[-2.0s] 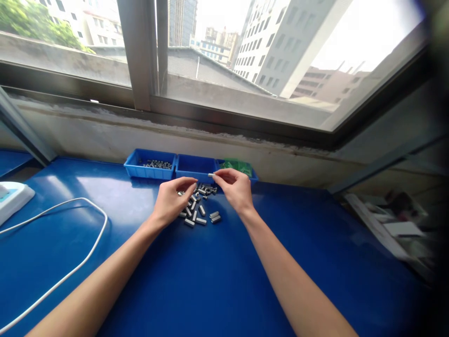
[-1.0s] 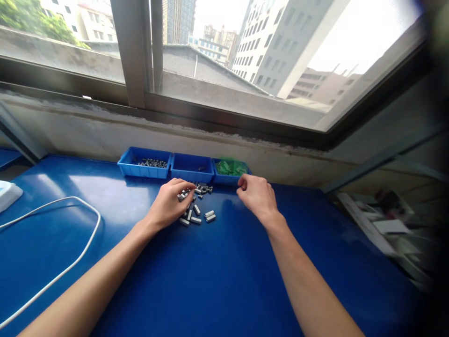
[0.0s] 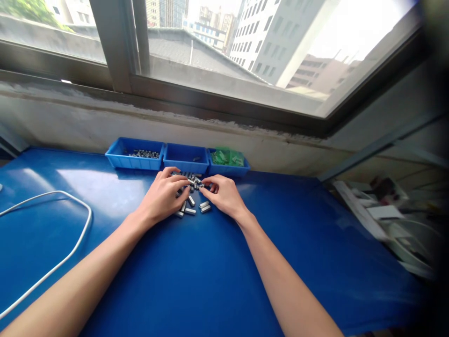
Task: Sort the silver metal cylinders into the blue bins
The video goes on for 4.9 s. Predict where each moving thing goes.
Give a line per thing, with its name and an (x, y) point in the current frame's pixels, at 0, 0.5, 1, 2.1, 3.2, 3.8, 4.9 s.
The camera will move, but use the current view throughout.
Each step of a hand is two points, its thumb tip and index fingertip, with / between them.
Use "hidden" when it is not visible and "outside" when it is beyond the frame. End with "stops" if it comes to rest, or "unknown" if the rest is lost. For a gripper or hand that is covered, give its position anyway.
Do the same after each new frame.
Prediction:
small silver metal cylinder: hidden hidden hidden hidden (200, 185) (196, 180) (192, 176)
left hand: (189, 189)/(193, 185) (181, 185)/(189, 181) (182, 184)/(190, 179) (189, 189)/(194, 183) (187, 187)/(192, 182) (187, 185)/(192, 182) (193, 179)/(192, 176)
right hand: (203, 187)/(200, 183) (203, 183)/(192, 175) (205, 183)/(197, 175) (206, 182)/(198, 181) (203, 186)/(198, 182) (197, 178)/(196, 177) (194, 176)/(196, 177)

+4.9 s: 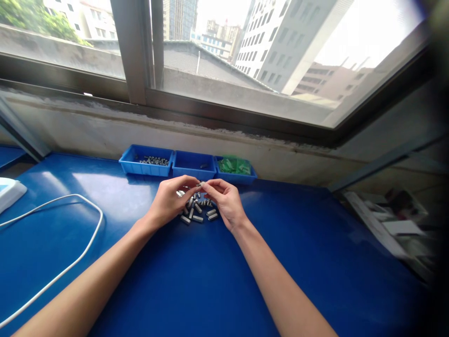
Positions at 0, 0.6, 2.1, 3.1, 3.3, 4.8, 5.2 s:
left hand: (201, 188)/(200, 185) (168, 162)/(166, 158) (167, 161)/(159, 155) (185, 170)/(185, 166) (185, 171)/(186, 168) (193, 201)/(201, 206) (192, 198)/(200, 201)
right hand: (202, 185)/(204, 185) (206, 196)/(201, 193) (204, 191)/(203, 192) (204, 195)/(202, 193) (203, 198)/(199, 195) (203, 205)/(199, 198) (205, 202)/(200, 195)

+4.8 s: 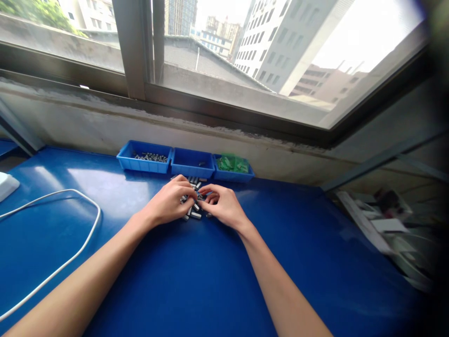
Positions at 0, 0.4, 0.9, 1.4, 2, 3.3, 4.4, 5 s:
small silver metal cylinder: (199, 198) (199, 193) (201, 186) hidden hidden hidden hidden hidden
small silver metal cylinder: hidden hidden hidden hidden (196, 196) (200, 186) hidden hidden
small silver metal cylinder: hidden hidden hidden hidden hidden hidden (197, 194) (203, 186)
left hand: (192, 198)/(199, 203) (190, 195)/(198, 198) (198, 189)/(203, 179) (186, 169)/(183, 170) (168, 157)/(168, 155) (201, 187)/(200, 184) (172, 161)/(174, 159) (181, 169)/(184, 167)
right hand: (201, 202)/(197, 195) (203, 199)/(198, 192) (206, 186)/(210, 182) (205, 182)/(205, 185) (200, 197)/(197, 197) (203, 185)/(206, 184) (201, 197)/(198, 195) (205, 190)/(201, 184)

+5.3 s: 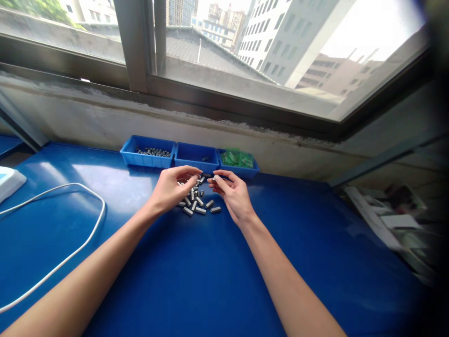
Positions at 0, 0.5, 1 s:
small silver metal cylinder: (213, 176) (204, 179) hidden
left hand: (201, 177)/(203, 174) (207, 185)/(206, 181) (167, 150)/(171, 153)
right hand: (214, 176)/(214, 172) (205, 180)/(206, 180) (205, 192)/(199, 188)

